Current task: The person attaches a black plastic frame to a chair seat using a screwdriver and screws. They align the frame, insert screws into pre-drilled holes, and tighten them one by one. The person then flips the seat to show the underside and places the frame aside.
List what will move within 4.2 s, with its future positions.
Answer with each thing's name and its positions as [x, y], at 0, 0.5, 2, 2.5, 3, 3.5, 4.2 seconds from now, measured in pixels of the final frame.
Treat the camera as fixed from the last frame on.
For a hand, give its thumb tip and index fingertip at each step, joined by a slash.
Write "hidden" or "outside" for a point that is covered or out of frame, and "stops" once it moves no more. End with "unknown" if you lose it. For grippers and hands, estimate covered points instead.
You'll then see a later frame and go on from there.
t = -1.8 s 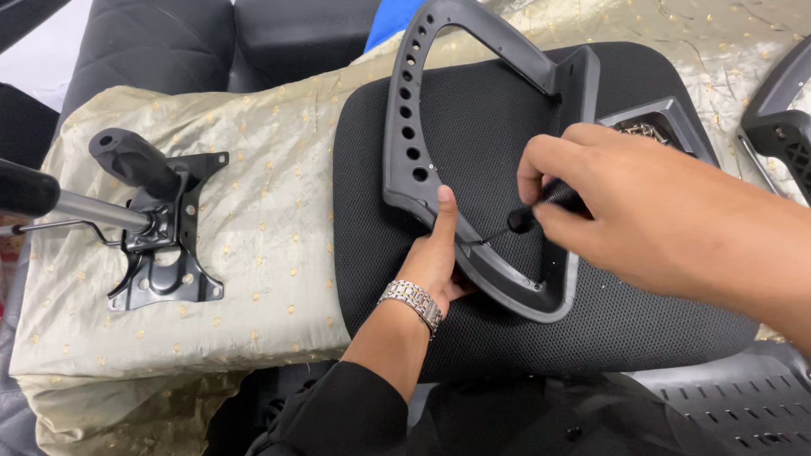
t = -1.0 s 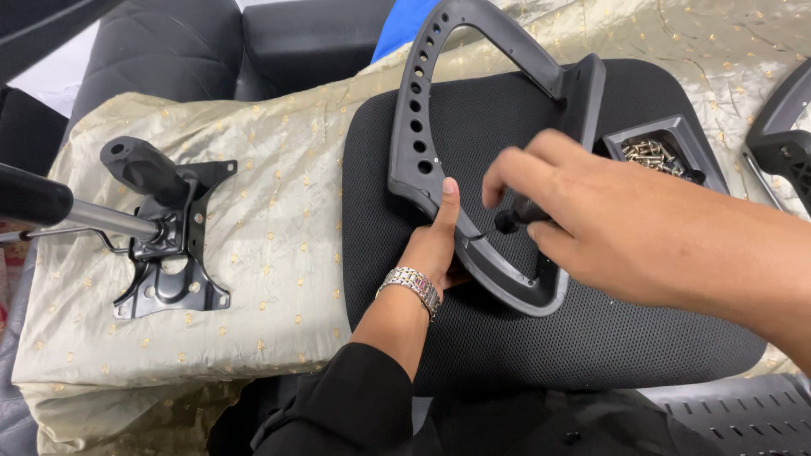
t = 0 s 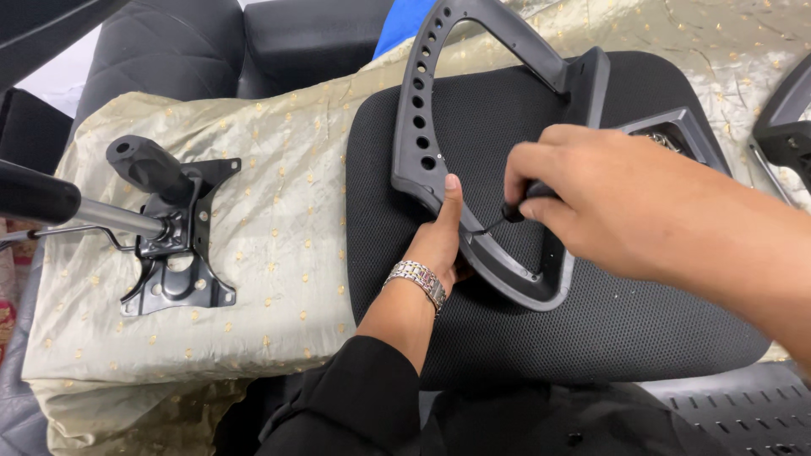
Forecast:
black-handled screwdriver: [530, 199] [524, 207] [518, 205] [513, 198] [507, 211] hidden hidden
left hand: [448, 177]/[475, 224] [448, 175]/[468, 224] [448, 177]/[466, 221] [450, 178]/[473, 225] [449, 180]/[477, 222] [493, 200]/[494, 198] [466, 270]/[478, 230]
right hand: [508, 209]/[515, 194] [523, 205]/[541, 190] [511, 227]/[515, 202] [502, 205]/[517, 180] [511, 223]/[500, 197] [467, 252]/[442, 197] [431, 323]/[411, 265]

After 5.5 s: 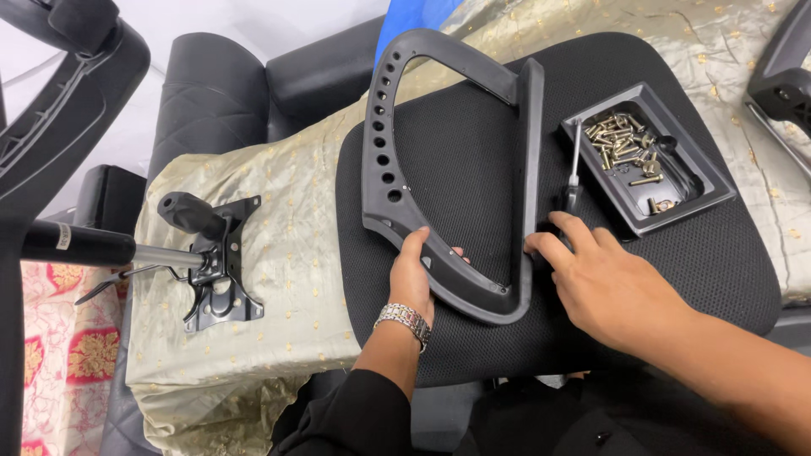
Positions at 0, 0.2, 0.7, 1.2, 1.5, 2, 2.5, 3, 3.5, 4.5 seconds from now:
black plastic armrest frame: [394, 210] [393, 208] [396, 208] [397, 206] [395, 198] [383, 183] [376, 167] [372, 168] [370, 169] [367, 175]
black-handled screwdriver: [572, 194] [572, 194] [572, 194] [572, 194] [572, 194] [572, 194] [572, 194] [572, 194] [572, 194] [547, 183]
left hand: [421, 229]/[441, 240] [420, 224]/[441, 238] [416, 216]/[433, 234] [418, 218]/[431, 232] [407, 206]/[423, 228] [424, 231]/[448, 238] [424, 231]/[441, 244] [421, 229]/[439, 240] [435, 243]/[444, 240] [434, 247]/[442, 246]
right hand: [559, 282]/[531, 235] [573, 259]/[564, 237] [628, 182]/[623, 175] [604, 174]/[606, 166] [529, 244]/[523, 236] [474, 258]/[473, 252] [457, 253]/[460, 254] [458, 252]/[465, 249] [458, 256]/[457, 235] [546, 208]/[534, 187]

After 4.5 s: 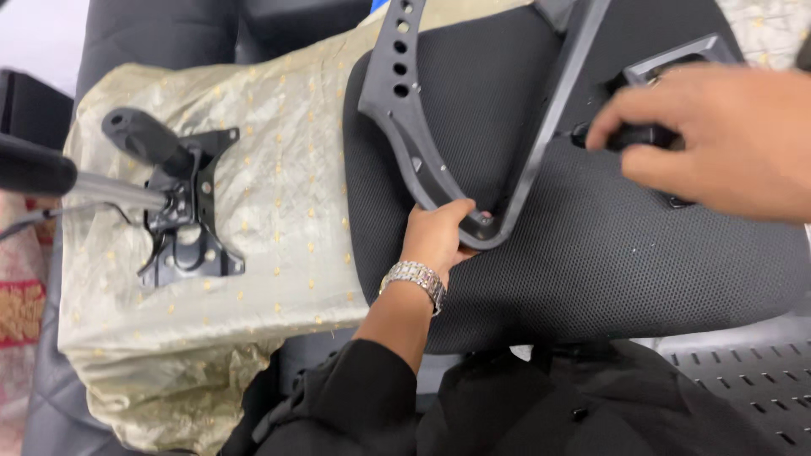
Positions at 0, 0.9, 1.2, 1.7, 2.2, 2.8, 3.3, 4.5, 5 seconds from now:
black plastic armrest frame: [399, 106] [406, 101] [407, 98] [404, 99] [403, 99] [405, 99] [371, 178] [434, 206] [430, 206]
black-handled screwdriver: [615, 137] [570, 183] [576, 230] [565, 249] [561, 246] [633, 133] [631, 193] [759, 158] [759, 158]
left hand: [471, 199]/[474, 199] [477, 200]/[470, 195] [476, 199]/[469, 194] [473, 197]/[469, 190] [473, 196]/[468, 192] [474, 201]/[468, 190] [500, 214]/[460, 213] [581, 212]/[554, 202] [573, 199]/[550, 197]
right hand: [631, 162]/[611, 138] [563, 187]/[579, 164] [567, 248]/[583, 214] [578, 282]/[575, 245] [567, 278]/[564, 243] [700, 180]/[676, 142] [645, 224]/[634, 197] [635, 232]/[629, 226] [606, 206]/[628, 232]

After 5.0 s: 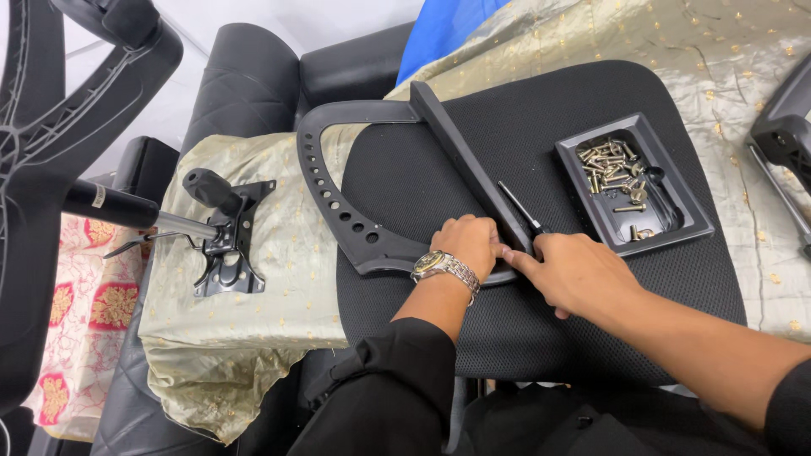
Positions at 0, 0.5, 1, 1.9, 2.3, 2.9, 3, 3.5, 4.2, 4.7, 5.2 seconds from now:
black plastic armrest frame: [375, 250] [380, 262] [371, 260] [374, 270] stops
black-handled screwdriver: [537, 228] [537, 228] [526, 238] [510, 252] [512, 198] [494, 249] [486, 250] [484, 242] [441, 223] [444, 212] [412, 212]
left hand: [508, 250]/[491, 248] [520, 248]/[498, 253] [512, 239]/[508, 243] stops
right hand: [513, 257]/[545, 282] [529, 246]/[553, 251] [524, 236]/[545, 240] [551, 297]/[580, 277] [584, 239]/[594, 212] [565, 284]/[570, 263] [554, 285]/[556, 258] [550, 278]/[554, 252] [526, 258]/[521, 231] [528, 235]/[530, 208] [495, 235]/[484, 213]

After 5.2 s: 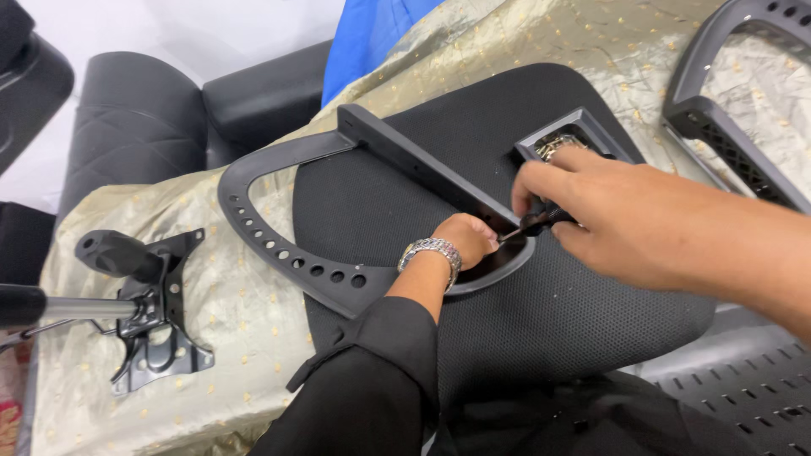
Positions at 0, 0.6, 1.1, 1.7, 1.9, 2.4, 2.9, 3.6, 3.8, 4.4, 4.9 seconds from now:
black plastic armrest frame: [360, 294] [358, 293] [362, 292] [358, 297] [359, 295] [358, 295] [358, 291] [355, 294] [356, 294] [358, 291] [399, 299]
black-handled screwdriver: [544, 219] [534, 221] [537, 219] [543, 219] [539, 222] [538, 221] [537, 220] [532, 214] [535, 217] [532, 196] [544, 195]
small silver screw: [498, 239] [496, 242] [500, 241] [497, 242] [500, 241] [500, 241] [501, 240] [496, 242] [499, 243] [502, 242] [552, 265]
left hand: [496, 246]/[494, 241] [497, 245]/[495, 242] [497, 247]/[495, 242] [498, 249]/[496, 243] [499, 248]/[496, 243] [497, 248]/[493, 242] [494, 248]/[492, 242] [494, 247]/[493, 240] [494, 249]/[492, 244] [500, 246]/[496, 241] [550, 266]/[543, 263]
right hand: [547, 231]/[522, 210] [552, 206]/[569, 196] [553, 201]/[581, 202] [549, 227]/[557, 223] [540, 206]/[549, 200] [551, 223]/[548, 201] [547, 196]/[561, 201] [551, 222]/[558, 208] [535, 205]/[561, 198] [556, 222]/[546, 185] [613, 175]/[603, 159]

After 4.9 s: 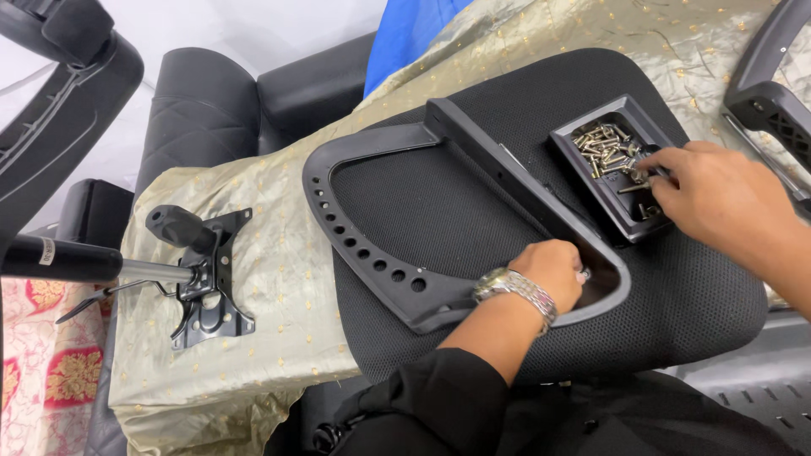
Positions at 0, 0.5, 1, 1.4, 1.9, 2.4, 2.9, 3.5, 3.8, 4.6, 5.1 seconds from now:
black plastic armrest frame: [424, 298] [418, 296] [434, 302] [445, 309] [453, 305] [471, 314] [481, 317] [479, 316] [479, 318] [472, 317] [472, 319]
left hand: [583, 274]/[576, 271] [522, 239]/[518, 239] [367, 244]/[361, 264] [387, 256]/[377, 273] [331, 218]/[368, 231] [332, 220]/[365, 224] [379, 229]/[377, 229] [379, 230]/[378, 227] [378, 234]/[373, 228] [356, 225]/[369, 227] [363, 226]/[371, 227]
right hand: [656, 180]/[646, 163] [648, 170]/[645, 165] [643, 168]/[647, 161] [617, 160]/[619, 154] [535, 252]/[544, 253] [510, 267]/[523, 270] [394, 232]/[403, 236] [389, 232]/[398, 232] [391, 237]/[399, 237] [389, 241]/[398, 244] [381, 244]/[391, 244]

